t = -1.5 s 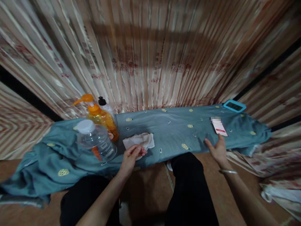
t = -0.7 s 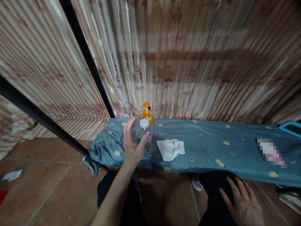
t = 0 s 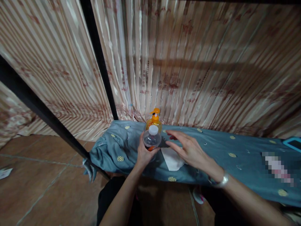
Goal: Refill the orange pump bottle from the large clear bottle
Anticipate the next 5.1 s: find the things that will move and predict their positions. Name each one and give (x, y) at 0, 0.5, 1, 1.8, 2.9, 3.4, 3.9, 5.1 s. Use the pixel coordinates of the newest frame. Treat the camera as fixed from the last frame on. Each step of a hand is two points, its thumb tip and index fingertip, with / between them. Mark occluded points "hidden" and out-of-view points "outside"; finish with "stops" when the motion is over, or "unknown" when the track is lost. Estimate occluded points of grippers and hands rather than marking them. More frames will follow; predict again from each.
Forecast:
white bottle cap: (153, 130) (153, 129) (152, 131) (152, 130) (198, 156) (206, 160) stops
white paper towel: (173, 159) (173, 159) (173, 159) (173, 159) (173, 159) (173, 159) (176, 156) (178, 155)
left hand: (158, 148)/(144, 132) (158, 148)/(146, 133) (157, 148)/(146, 133) (158, 148)/(145, 132) (158, 147)/(144, 131) (157, 147)/(140, 130) (173, 163)/(178, 162) (175, 168)/(178, 164)
right hand: (167, 142)/(166, 133) (147, 132)/(158, 132) (150, 135)/(156, 132) (154, 134)/(151, 131) (195, 152)/(195, 151) (191, 161)/(192, 152) (186, 157)/(188, 154) (188, 157)/(188, 153)

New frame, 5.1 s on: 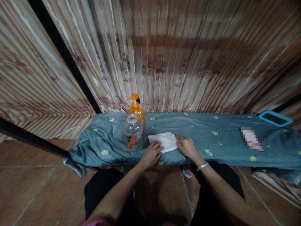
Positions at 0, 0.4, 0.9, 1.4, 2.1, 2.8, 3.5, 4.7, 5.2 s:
white paper towel: (164, 141) (162, 139) (164, 141) (162, 141) (173, 144) (190, 158) (188, 178) (173, 141) (169, 140)
left hand: (161, 154)/(164, 149) (159, 148)/(162, 147) (162, 144)/(162, 138) (161, 137)/(161, 140) (162, 138)/(161, 139) (163, 153)/(165, 148) (161, 151)/(159, 151) (161, 142)/(158, 139) (159, 143)/(155, 133)
right hand: (174, 142)/(173, 137) (166, 149)/(164, 144) (166, 142)/(166, 142) (166, 143)/(168, 138) (191, 135)/(190, 136) (223, 147)/(224, 143) (214, 159)/(216, 158) (178, 136)/(177, 138) (178, 136)/(179, 129)

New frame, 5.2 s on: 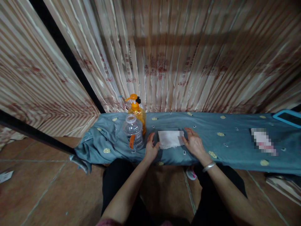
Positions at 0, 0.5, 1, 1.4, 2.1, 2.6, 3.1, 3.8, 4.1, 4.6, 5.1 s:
orange soap bottle: (139, 116) (139, 116) (139, 116) (137, 115) (166, 124) (169, 128) (168, 128) (170, 128) (170, 128) (169, 127) (169, 126)
orange pump head with tube: (134, 100) (134, 100) (134, 100) (134, 101) (169, 101) (176, 108) (175, 106) (177, 105) (176, 106) (179, 106) (179, 104)
left hand: (159, 142)/(156, 133) (163, 150)/(157, 134) (143, 135)/(117, 119) (142, 137)/(120, 125) (167, 150)/(154, 131) (173, 138)/(163, 123) (173, 136)/(165, 127) (174, 137)/(166, 127) (174, 137)/(166, 128) (172, 136)/(166, 127) (172, 135)/(165, 126)
right hand: (179, 136)/(180, 128) (165, 142)/(164, 134) (153, 126)/(152, 116) (130, 109)/(134, 108) (163, 111)/(165, 111) (168, 117)/(172, 111) (170, 118)/(170, 112) (171, 115)/(173, 108) (170, 117)/(177, 108) (169, 115)/(174, 106) (170, 114)/(176, 108)

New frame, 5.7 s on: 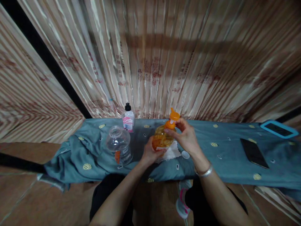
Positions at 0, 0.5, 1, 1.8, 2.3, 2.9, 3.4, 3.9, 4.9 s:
orange pump head with tube: (173, 119) (172, 120) (182, 115) (196, 107) (197, 108) (239, 114) (299, 122) (289, 121) (194, 151)
right hand: (165, 130)/(169, 123) (165, 130)/(168, 123) (173, 125)/(175, 119) (182, 117)/(185, 111) (187, 118)/(190, 112) unknown

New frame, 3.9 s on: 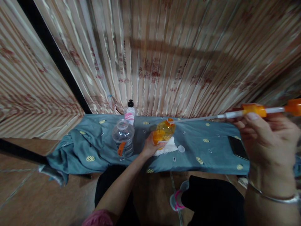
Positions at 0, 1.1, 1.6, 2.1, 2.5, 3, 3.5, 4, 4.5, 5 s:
large clear plastic bottle: (124, 138) (124, 138) (124, 138) (124, 138) (124, 138) (124, 138) (152, 172) (194, 187) (194, 167) (191, 158)
orange pump head with tube: (259, 112) (189, 145) (189, 146) (192, 148) (192, 148) (192, 148) (192, 148) (192, 148) hidden hidden
left hand: (164, 144)/(159, 134) (164, 144)/(159, 134) (164, 145)/(159, 133) (160, 157)/(150, 140) (129, 154)/(104, 141) (132, 145)/(122, 138) (166, 194)/(153, 163) outside/(199, 176) (170, 137)/(158, 116) (168, 137)/(166, 122)
right hand: (251, 114)/(256, 110) (186, 144)/(186, 146) (191, 148)/(195, 148) (190, 172)/(189, 164) (167, 197)/(164, 186) (153, 220)/(149, 208) (174, 197)/(165, 185) (205, 214)/(192, 199) (209, 188)/(196, 179) (200, 180)/(197, 171)

